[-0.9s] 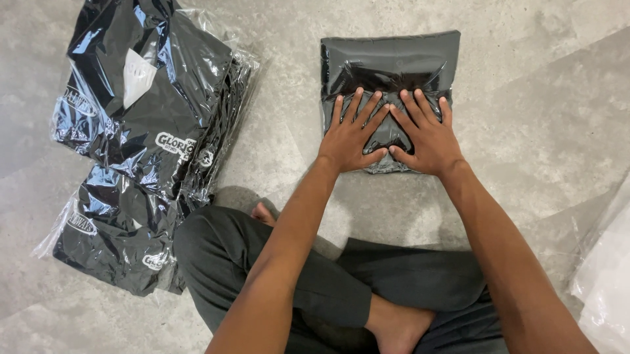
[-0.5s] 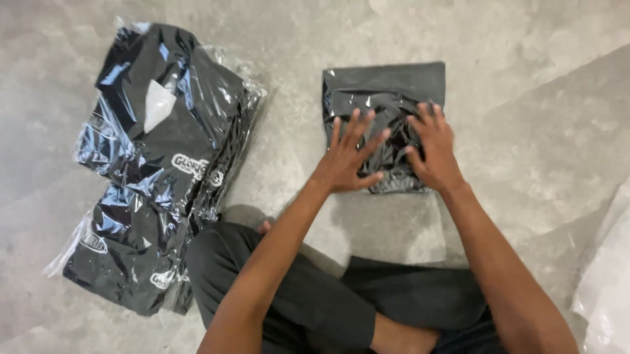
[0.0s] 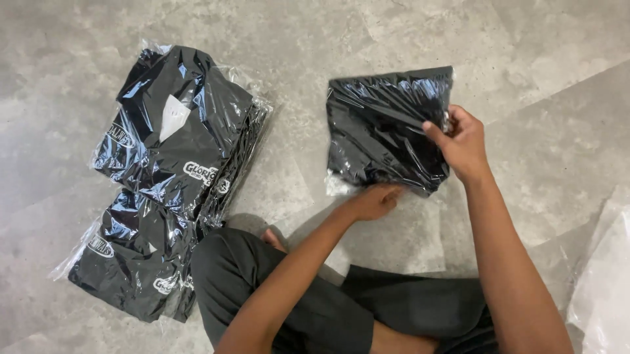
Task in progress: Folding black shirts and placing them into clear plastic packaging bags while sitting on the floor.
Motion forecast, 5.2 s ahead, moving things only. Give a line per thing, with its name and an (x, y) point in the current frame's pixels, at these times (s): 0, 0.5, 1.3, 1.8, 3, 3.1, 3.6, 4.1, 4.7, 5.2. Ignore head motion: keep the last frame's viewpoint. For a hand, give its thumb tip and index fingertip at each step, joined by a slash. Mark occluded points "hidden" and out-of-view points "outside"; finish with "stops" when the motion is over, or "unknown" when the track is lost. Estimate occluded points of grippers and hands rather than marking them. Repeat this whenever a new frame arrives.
black shirt in clear plastic bag: (389, 131) (399, 170) (399, 169) (400, 173) (399, 172) (400, 172) (399, 172) (399, 172) (397, 174) (355, 209)
left hand: (395, 198)/(404, 189) (353, 153)/(355, 155) (389, 173)/(399, 148) stops
right hand: (424, 126)/(435, 120) (437, 205)/(440, 199) (393, 175)/(404, 146) (394, 174)/(402, 146) (395, 176)/(402, 147) (395, 176)/(402, 147) (395, 176)/(402, 147) (395, 176)/(402, 146) (408, 176)/(420, 147) (401, 199)/(401, 207)

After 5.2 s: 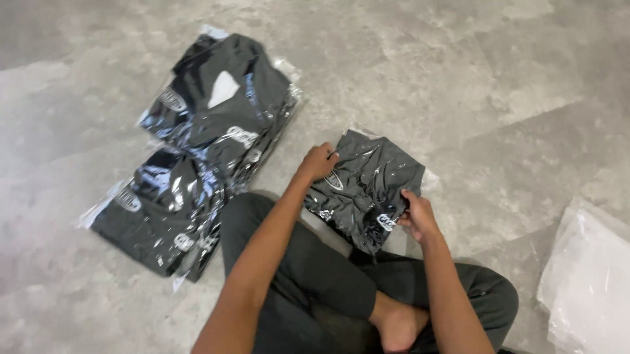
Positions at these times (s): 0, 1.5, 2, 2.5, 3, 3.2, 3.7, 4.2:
black shirt in clear plastic bag: (366, 190) (154, 205) (146, 216) (169, 215) hidden hidden hidden hidden
left hand: (340, 154)/(332, 151) (140, 161)/(129, 146) (174, 194)/(159, 168) (278, 195)/(277, 183) outside outside outside outside
right hand: (403, 190)/(401, 199) (217, 209)/(227, 208) (191, 253)/(217, 227) (339, 247)/(334, 236) outside outside outside outside

